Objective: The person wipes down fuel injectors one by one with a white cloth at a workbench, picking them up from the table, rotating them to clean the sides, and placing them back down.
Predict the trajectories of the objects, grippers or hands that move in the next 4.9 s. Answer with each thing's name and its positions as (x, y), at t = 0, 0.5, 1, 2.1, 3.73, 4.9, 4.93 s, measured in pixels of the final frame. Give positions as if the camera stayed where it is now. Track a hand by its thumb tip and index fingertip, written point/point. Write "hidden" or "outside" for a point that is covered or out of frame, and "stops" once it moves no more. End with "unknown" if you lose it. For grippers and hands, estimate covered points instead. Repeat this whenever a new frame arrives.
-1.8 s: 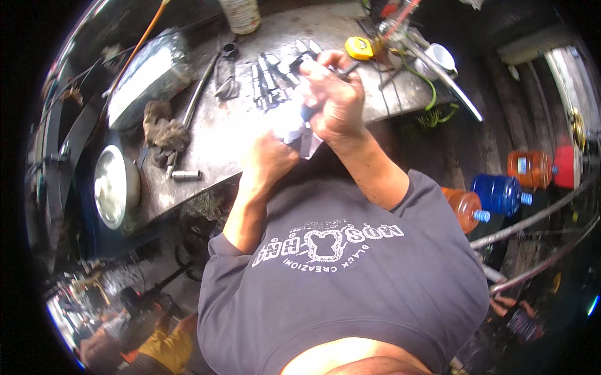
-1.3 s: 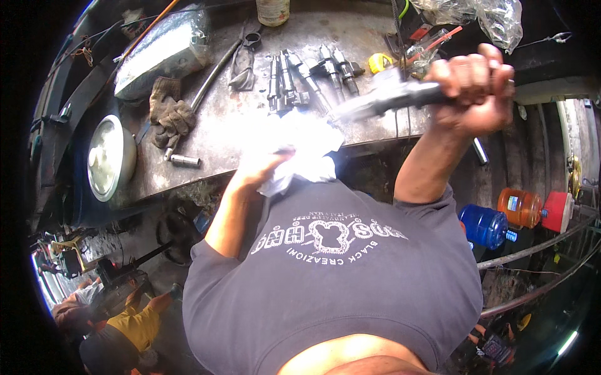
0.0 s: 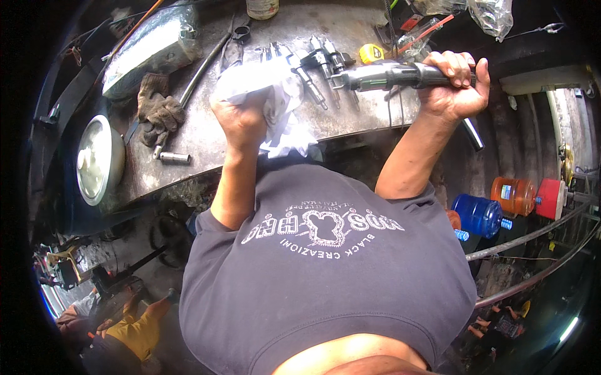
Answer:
white cloth: (268, 103) (258, 125) (269, 131) (347, 110) (402, 156) (422, 126) (423, 119)
dark metal fuel injector: (399, 76) (352, 66) (250, 71) hidden hidden hidden hidden
dirty brown work glove: (159, 111) (159, 111) (159, 111) (159, 111) (313, 16) hidden hidden
long metal socket wrench: (193, 84) (193, 84) (193, 84) (193, 84) (335, 5) hidden hidden
left hand: (258, 83)/(263, 75) (280, 130)/(276, 119) (287, 157)/(293, 142) (197, 114)/(171, 86) (323, 20)/(319, 11) (359, 180)/(360, 127) (355, 186)/(358, 138)
right hand: (487, 63)/(478, 73) (403, 22)/(410, 40) (241, 32)/(265, 17) (341, 117)/(343, 82) (394, 166)/(400, 153) (440, 160)/(435, 146) (436, 156)/(431, 142)

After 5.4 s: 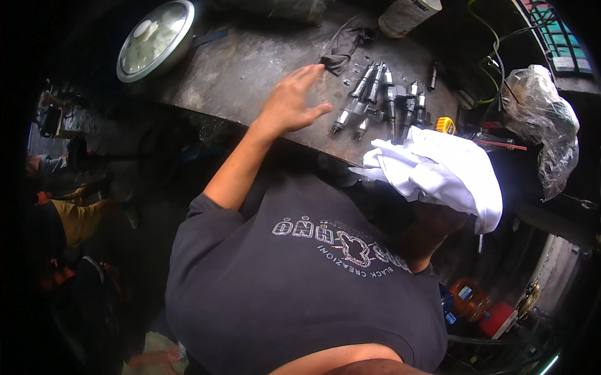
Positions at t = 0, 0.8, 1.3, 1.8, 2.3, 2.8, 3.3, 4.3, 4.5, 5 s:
white cloth: (437, 173) (436, 184) (441, 180) (438, 170) (442, 176) (451, 185) (409, 142) (345, 157) (350, 144) (348, 123)
dark metal fuel injector: hidden hidden hidden hidden hidden hidden hidden (384, 148) (395, 159) (410, 128)
dark grey rag strip: (340, 52) (275, 57) (317, 45) (298, 47) (256, 50) (298, 39) (341, 33) stops
left hand: (330, 107)/(319, 65) (231, 74)/(232, 70) (317, 81)/(318, 79) (307, 93)/(308, 90) (274, 101)/(275, 98) outside (383, 153)/(397, 129) (360, 148)/(374, 148) (368, 157)/(377, 146) (367, 140)/(372, 134)
right hand: (449, 224)/(449, 208) (446, 209)/(443, 194) (451, 208)/(445, 193) (453, 196)/(445, 181) (450, 193)/(446, 183) (451, 206)/(457, 193) (410, 163)/(415, 133) (455, 107)/(431, 79) (471, 137)/(443, 100) (343, 163)/(352, 145)

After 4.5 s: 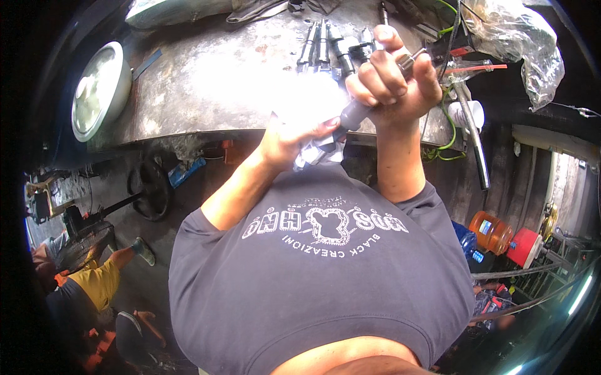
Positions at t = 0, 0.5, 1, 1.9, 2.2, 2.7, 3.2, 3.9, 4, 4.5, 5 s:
white cloth: (305, 112) (295, 92) (291, 59) (389, 128) (336, 107) (340, 107) (341, 104) (334, 93) (339, 93) (383, 100) (347, 89)
dark metal fuel injector: (355, 112) (367, 74) (331, 46) (288, 61) (384, 100) (382, 105) (383, 108) (372, 87) (375, 98) (372, 127) (379, 109)
left hand: (328, 119)/(335, 105) (322, 103)/(326, 94) (259, 42)/(288, 35) (232, 96)/(254, 83) (338, 142)/(345, 125) (346, 128)/(353, 113) (341, 132)/(346, 117) (335, 113)/(337, 108) (337, 120)/(339, 115) (321, 115)/(356, 130) (354, 137)/(353, 127)
right hand: (435, 62)/(385, 30) (313, 133)/(315, 112) (282, 168)/(285, 164) (453, 167)/(441, 131) (395, 90)/(393, 77) (393, 85)/(390, 75) (417, 78)/(417, 68) (400, 86)/(381, 79) (405, 80)/(388, 72) (449, 87)/(421, 75) (428, 59)/(416, 56)

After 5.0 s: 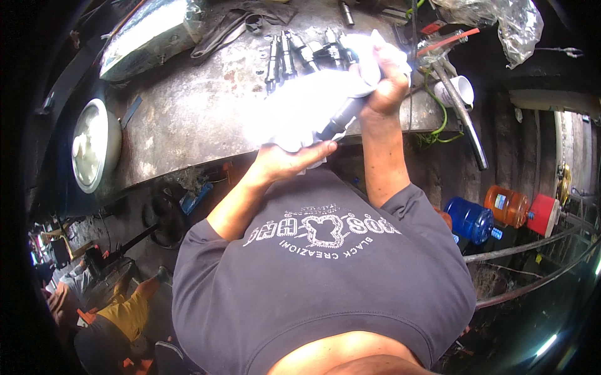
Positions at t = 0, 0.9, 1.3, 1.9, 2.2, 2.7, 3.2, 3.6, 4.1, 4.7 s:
white cloth: (310, 101) (241, 159) (227, 154) (243, 160) (265, 162) (260, 166) (243, 156) (290, 138) (236, 175) (215, 110)
dark metal fuel injector: (346, 114) (267, 146) (263, 129) (208, 72) (161, 105) (174, 122) (171, 115) stops
left hand: (328, 147)/(328, 136) (243, 189)/(256, 152) (246, 158)/(256, 138) (227, 162)/(232, 156) (270, 167)/(269, 161) (269, 173)/(268, 164) (257, 160)/(255, 143) (287, 165)/(298, 149) (216, 193)/(209, 169) (227, 125)/(206, 99)
right hand: (386, 48)/(372, 49) (277, 167)/(278, 156) (265, 125)/(261, 109) (187, 56)/(189, 55) (155, 126)/(157, 112) (180, 128)/(169, 127) (278, 153)/(258, 129) (330, 126)/(319, 110) (316, 194)/(298, 177) (271, 123)/(287, 112)

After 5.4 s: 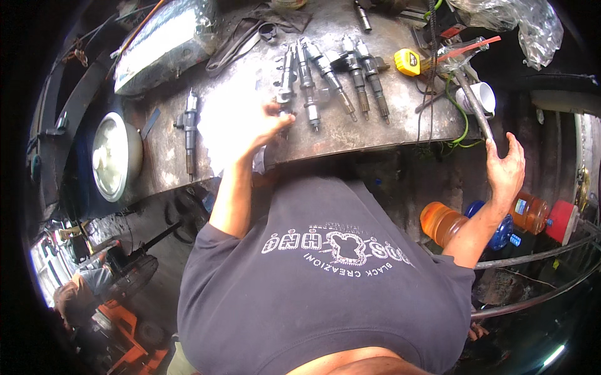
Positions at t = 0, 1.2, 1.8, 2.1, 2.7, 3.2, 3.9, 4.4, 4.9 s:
dark metal fuel injector: (285, 86) outside outside outside (362, 10) outside outside outside (337, 30)
metal pump lever: (477, 111) (468, 116) (463, 117) (460, 118) (457, 117) (473, 112) (461, 115) (455, 116) (466, 120)
left hand: (287, 120)/(270, 110) outside outside outside/(377, 1) (362, 10)/(369, 17) (378, 6)/(369, 13) outside outside (335, 52)/(338, 56)
right hand: (493, 141)/(513, 132) (469, 152)/(475, 156) (465, 153)/(471, 153) (462, 153)/(469, 153) (458, 154)/(463, 156) (478, 146)/(485, 147) (464, 153)/(471, 153) (455, 154)/(461, 154) (477, 151)/(486, 150)

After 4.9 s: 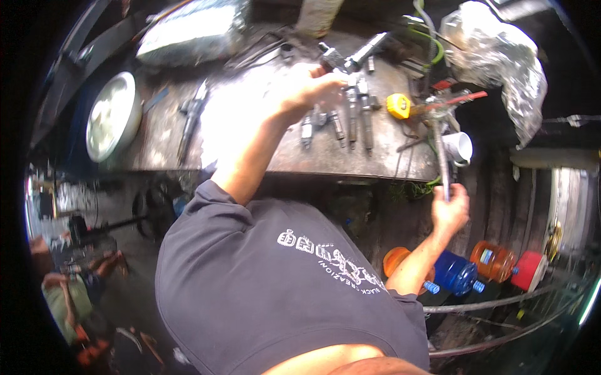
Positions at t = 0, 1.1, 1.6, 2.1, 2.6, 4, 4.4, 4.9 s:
white cloth: (235, 112) (260, 100) (243, 115) (256, 120) (266, 110) (293, 73) (296, 70) (278, 74)
dark metal fuel injector: (347, 62) (259, 124) (283, 119) (307, 119) hidden (283, 130) (279, 73) (258, 76)
metal pump lever: (441, 159) (456, 165) stops
left hand: (341, 80)/(342, 84) (264, 157)/(260, 144) (223, 129)/(217, 111) (276, 162)/(276, 127) (254, 147)/(267, 114) (304, 115)/(307, 80) (291, 69)/(301, 67) (262, 56)/(279, 47)
right hand: (448, 188)/(457, 188) (293, 79)/(278, 70) (316, 63)/(305, 53) (323, 39)/(303, 34) (337, 70)/(325, 51) (269, 71)/(274, 54) (313, 59)/(314, 43) (352, 88)/(323, 59)

